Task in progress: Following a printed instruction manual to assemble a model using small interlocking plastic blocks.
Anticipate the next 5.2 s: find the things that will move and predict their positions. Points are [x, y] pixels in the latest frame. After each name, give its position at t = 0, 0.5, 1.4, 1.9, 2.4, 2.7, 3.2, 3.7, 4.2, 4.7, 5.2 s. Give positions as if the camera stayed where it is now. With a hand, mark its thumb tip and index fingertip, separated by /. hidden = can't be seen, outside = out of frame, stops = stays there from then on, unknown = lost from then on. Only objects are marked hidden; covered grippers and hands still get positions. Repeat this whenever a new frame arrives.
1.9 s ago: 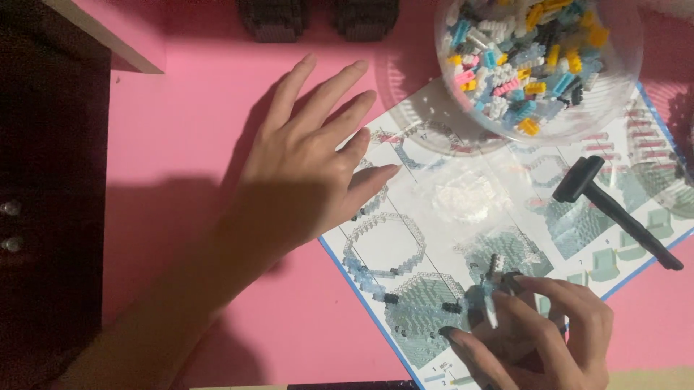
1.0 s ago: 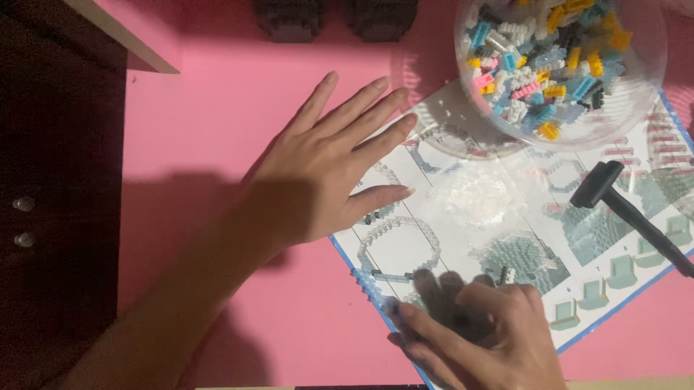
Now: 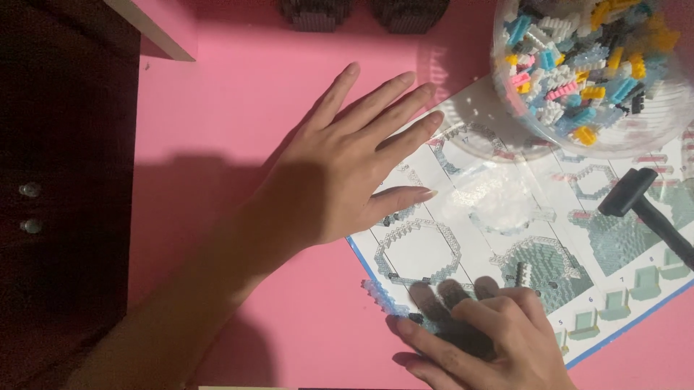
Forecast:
light blue and black partial block assembly: [421, 323] [420, 324] [420, 324] [420, 324] [420, 324] [420, 324] [420, 324] [420, 324] [420, 324] [420, 324] [498, 311]
left hand: [429, 194]/[437, 115] [428, 196]/[437, 118] [426, 196]/[435, 121] [427, 196]/[437, 121] [426, 197]/[435, 121] [427, 196]/[435, 123] [431, 202]/[440, 119] [446, 247]/[463, 155] [469, 324]/[480, 295] [450, 309]/[472, 290] [513, 380]/[463, 281]
right hand: [403, 367]/[405, 331] [400, 380]/[393, 327] [392, 383]/[374, 316] [381, 386]/[369, 311] [382, 383]/[371, 315] [379, 384]/[370, 309] [431, 333]/[448, 305] outside outside unknown

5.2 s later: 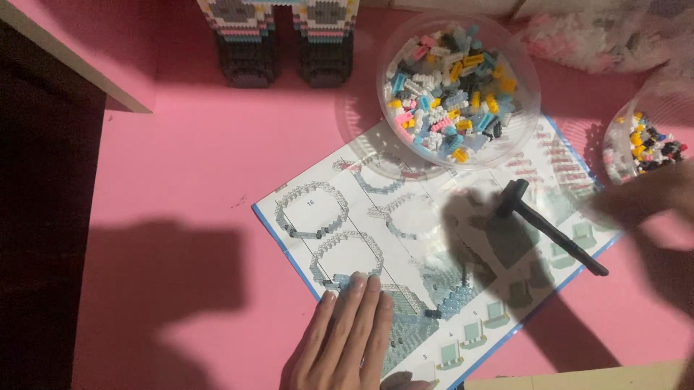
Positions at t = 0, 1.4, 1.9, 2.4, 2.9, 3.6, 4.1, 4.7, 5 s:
light blue and black partial block assembly: [410, 317] [365, 298] [365, 298] [367, 302] [371, 292] stops
left hand: [428, 377]/[386, 297] [371, 331]/[359, 275] [370, 329]/[358, 275] [371, 327]/[359, 278] stops

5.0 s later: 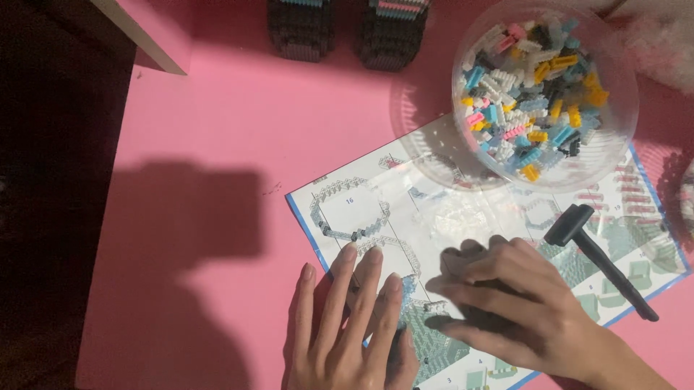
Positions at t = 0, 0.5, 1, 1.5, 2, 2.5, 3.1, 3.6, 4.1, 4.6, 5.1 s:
light blue and black partial block assembly: [406, 296] [406, 297] [405, 295] [405, 295] hidden hidden hidden [426, 350] [408, 334] [407, 340] [407, 340]
thin white block: [434, 305] [418, 278] [417, 279] [414, 278] hidden hidden [415, 273] [343, 300] hidden hidden hidden
left hand: [398, 339]/[396, 282] [399, 338]/[396, 281] [398, 337]/[396, 282] [398, 337]/[397, 282] [400, 339]/[396, 288] [401, 343]/[404, 284] [401, 347]/[406, 282] [369, 366]/[353, 318] [366, 355]/[330, 284] [364, 330]/[334, 276] [359, 326]/[336, 278]
right hand: [446, 333]/[436, 293] [433, 293]/[424, 277] [431, 296]/[421, 279] [427, 292]/[423, 275] [439, 312]/[423, 284] [420, 328]/[417, 273] [428, 373]/[422, 372] [452, 356]/[470, 324] [449, 345]/[467, 305] [438, 380]/[451, 295] [437, 367]/[459, 297]

